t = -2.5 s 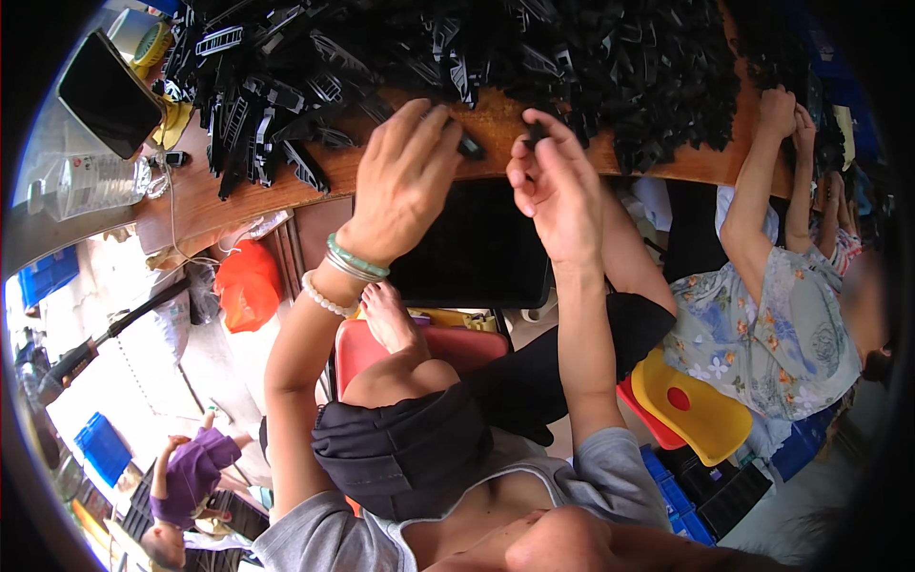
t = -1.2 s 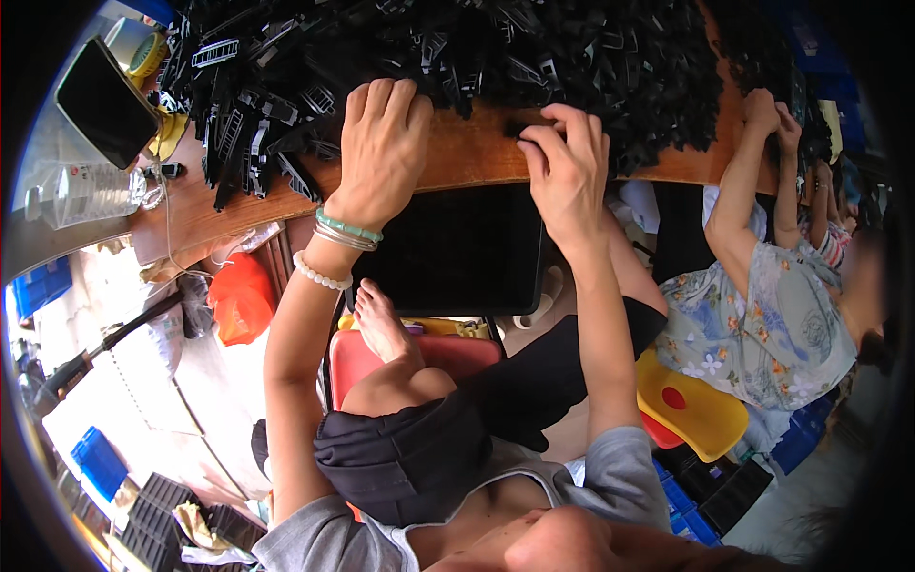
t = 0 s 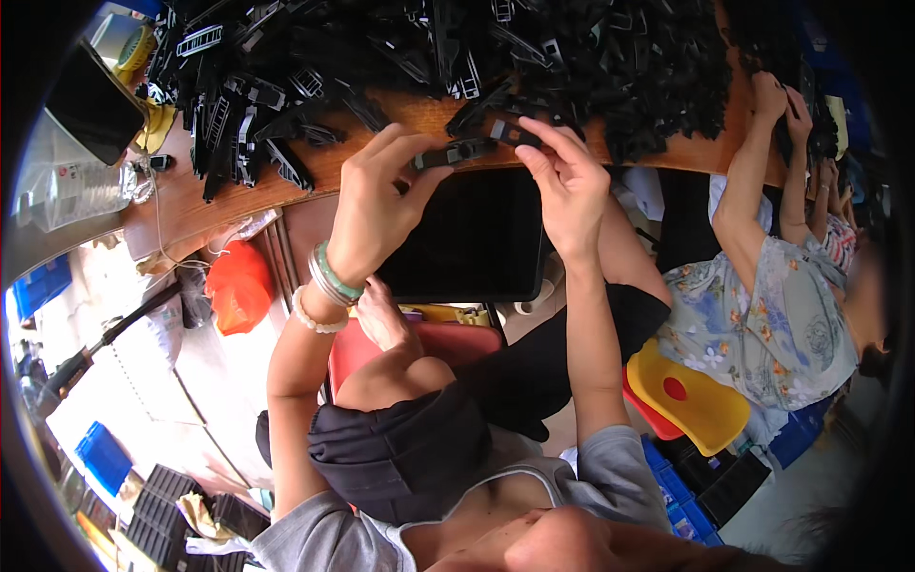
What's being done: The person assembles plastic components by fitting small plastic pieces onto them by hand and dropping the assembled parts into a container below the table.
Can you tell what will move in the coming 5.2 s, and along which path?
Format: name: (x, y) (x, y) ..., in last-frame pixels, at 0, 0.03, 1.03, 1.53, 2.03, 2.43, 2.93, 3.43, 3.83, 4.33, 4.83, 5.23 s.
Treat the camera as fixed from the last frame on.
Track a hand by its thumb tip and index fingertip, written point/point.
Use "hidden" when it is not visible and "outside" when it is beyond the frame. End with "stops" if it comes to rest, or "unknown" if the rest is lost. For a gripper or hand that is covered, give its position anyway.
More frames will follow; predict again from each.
long black plastic component: (479, 107) (479, 107) (479, 107) (465, 119) (464, 149) (460, 156) hidden hidden hidden hidden hidden hidden
small black plastic piece: hidden hidden hidden (524, 133) (504, 151) (484, 159) hidden hidden hidden hidden hidden hidden
small black plastic piece: hidden hidden hidden hidden hidden hidden (528, 95) (481, 147) (478, 154) hidden hidden hidden
small black plastic piece: hidden hidden hidden hidden hidden hidden hidden hidden hidden (578, 137) (517, 115) (492, 125)
left hand: (433, 169)/(433, 146) (433, 168)/(434, 145) (470, 153)/(465, 123) (464, 140)/(453, 112) (444, 157)/(448, 131) (446, 163)/(457, 137) (459, 110)/(491, 82) (424, 164)/(428, 139) (433, 164)/(442, 139) (454, 123)/(484, 84) (441, 157)/(436, 142) (470, 136)/(482, 103)
right hand: (520, 143)/(523, 117) (515, 146)/(519, 121) (513, 151)/(514, 133) (517, 146)/(528, 118) (514, 168)/(515, 140) (490, 175)/(488, 149) (525, 112)/(524, 96) (489, 164)/(490, 137) (486, 168)/(485, 142) (566, 130)/(573, 122) (528, 122)/(532, 109) (497, 125)/(495, 117)

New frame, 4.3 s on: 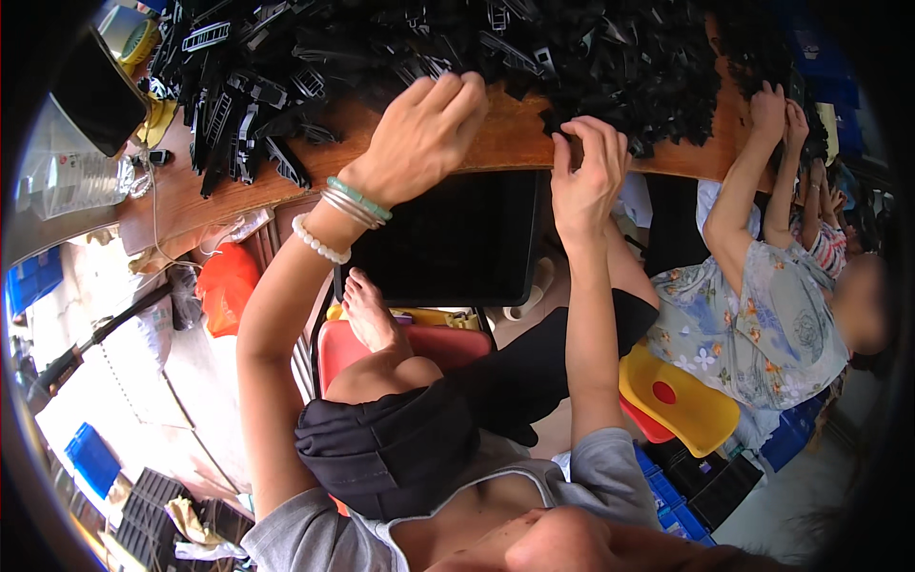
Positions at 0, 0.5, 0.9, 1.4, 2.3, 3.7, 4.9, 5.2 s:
small black plastic piece: (569, 143) (510, 121) (487, 130) (494, 123) hidden hidden hidden hidden
long black plastic component: hidden hidden hidden hidden hidden hidden (456, 161) (439, 152)
left hand: (450, 127)/(480, 90) (436, 161)/(432, 145) (466, 140)/(478, 108) (428, 154)/(419, 129) (377, 86)/(404, 53) (436, 158)/(441, 134) (443, 181)/(456, 153) (438, 158)/(443, 135)
right hand: (558, 136)/(564, 128) (521, 127)/(525, 115) (491, 129)/(489, 122) (500, 136)/(498, 110) (529, 120)/(525, 107) (491, 167)/(497, 138) (517, 112)/(525, 96) (498, 94)/(514, 79)

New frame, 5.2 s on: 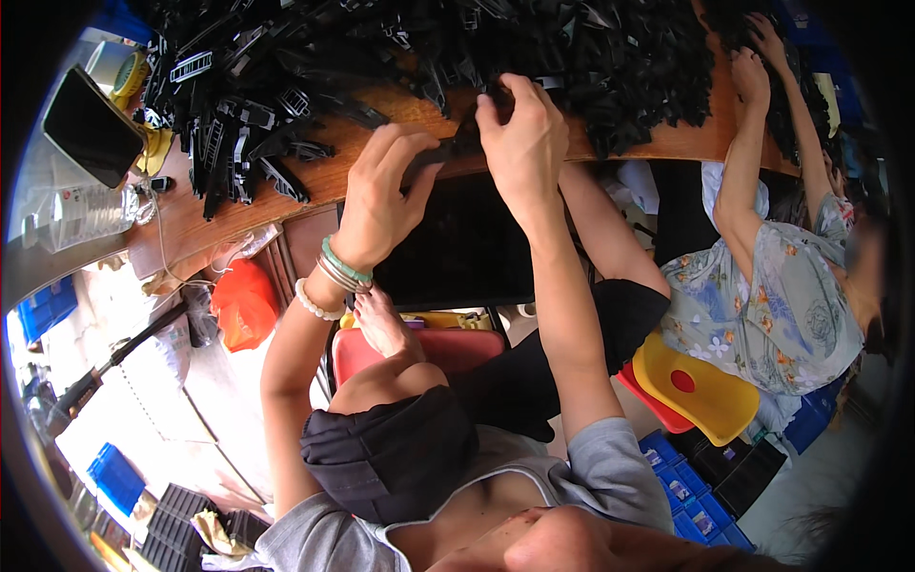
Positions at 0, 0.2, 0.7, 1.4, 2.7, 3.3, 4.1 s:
long black plastic component: (429, 157) (448, 154) (456, 157) (461, 250) hidden hidden hidden
small black plastic piece: (499, 100) (506, 103) (514, 134) hidden hidden hidden hidden
long black plastic component: hidden hidden hidden hidden hidden (438, 105) (439, 156)
small black plastic piece: hidden hidden hidden hidden hidden (498, 130) (473, 166)
left hand: (431, 163)/(433, 140) (431, 164)/(433, 142) (430, 164)/(438, 140) (397, 161)/(407, 132) (428, 157)/(430, 125) (463, 155)/(456, 128) (410, 160)/(411, 135)
right hand: (486, 93)/(500, 77) (515, 113)/(505, 88) (511, 142)/(526, 117) (462, 150)/(477, 123) (490, 169)/(488, 154) (493, 139)/(501, 125) (477, 179)/(481, 153)

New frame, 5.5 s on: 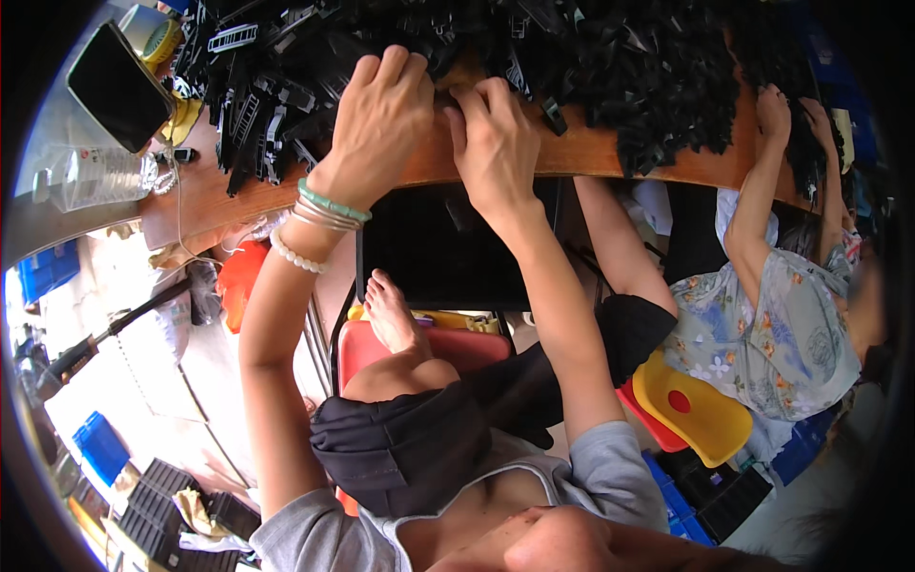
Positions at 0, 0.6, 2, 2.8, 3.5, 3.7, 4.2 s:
small black plastic piece: (553, 117) (553, 117) (519, 144) hidden hidden hidden hidden
small black plastic piece: hidden (458, 93) (458, 93) (458, 93) (452, 89) (487, 127) (519, 141)
left hand: (404, 106)/(416, 78) (454, 152)/(459, 127) (454, 155)/(462, 129) (452, 159)/(458, 135) (434, 104)/(442, 84) (450, 78)/(487, 49) (464, 156)/(463, 128)
right hand: (447, 109)/(455, 89) (514, 167)/(516, 139) (522, 158)/(520, 132) (508, 161)/(503, 135) (452, 115)/(456, 94) (493, 136)/(497, 124) (526, 148)/(525, 119)

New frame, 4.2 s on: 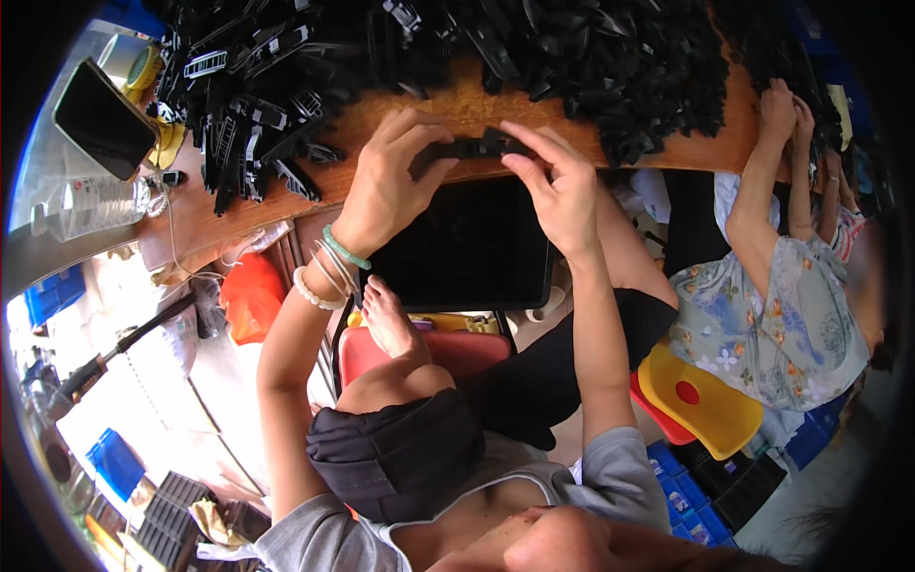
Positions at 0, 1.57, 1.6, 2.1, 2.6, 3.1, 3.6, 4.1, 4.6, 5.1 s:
small black plastic piece: hidden (531, 144) (530, 140) (503, 149) hidden hidden hidden hidden hidden hidden
long black plastic component: hidden hidden hidden hidden hidden (473, 141) (461, 146) (454, 163) (446, 159) hidden
small black plastic piece: hidden hidden hidden hidden (584, 130) (511, 130) (511, 132) (489, 160) (471, 161) hidden
left hand: (447, 161)/(444, 133) (467, 148)/(468, 120) (464, 149)/(465, 121) (465, 155)/(470, 131) (478, 90)/(454, 71) (482, 187)/(490, 154) (469, 178)/(473, 149) (428, 171)/(431, 149) (428, 172)/(430, 148) (407, 162)/(421, 133)
right hand: (510, 148)/(508, 119) (540, 152)/(538, 127) (534, 152)/(532, 127) (504, 162)/(502, 133) (585, 141)/(586, 130) (518, 147)/(528, 121) (515, 145)/(519, 118) (497, 176)/(491, 144) (467, 172)/(462, 145) (501, 126)/(504, 115)

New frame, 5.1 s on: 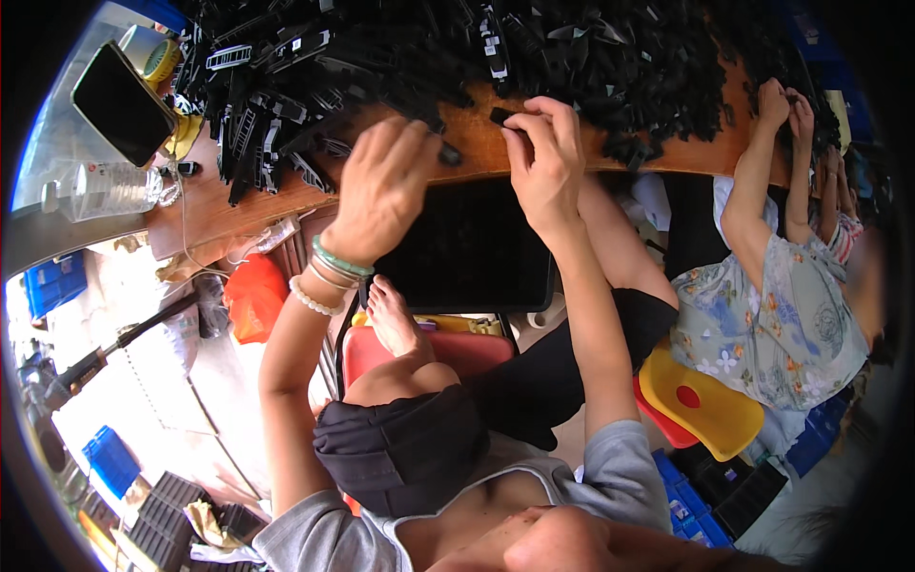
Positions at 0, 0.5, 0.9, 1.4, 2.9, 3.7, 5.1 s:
long black plastic component: (440, 147) (479, 156) (474, 156) hidden hidden hidden hidden
small black plastic piece: (508, 119) (512, 164) (495, 160) hidden hidden hidden hidden
long black plastic component: hidden hidden hidden hidden (464, 104) (477, 146) hidden
small black plastic piece: hidden hidden hidden hidden (493, 133) (504, 150) hidden
left hand: (420, 160)/(434, 132) (451, 157)/(459, 137) (445, 163)/(467, 144) (412, 146)/(426, 113) (437, 103)/(454, 86) (472, 160)/(475, 136) (442, 152)/(448, 129)
right hand: (509, 129)/(512, 117) (515, 176)/(522, 151) (492, 173)/(493, 148) (529, 108)/(536, 82) (500, 140)/(495, 120) (501, 161)/(501, 138) (501, 161)/(506, 136)

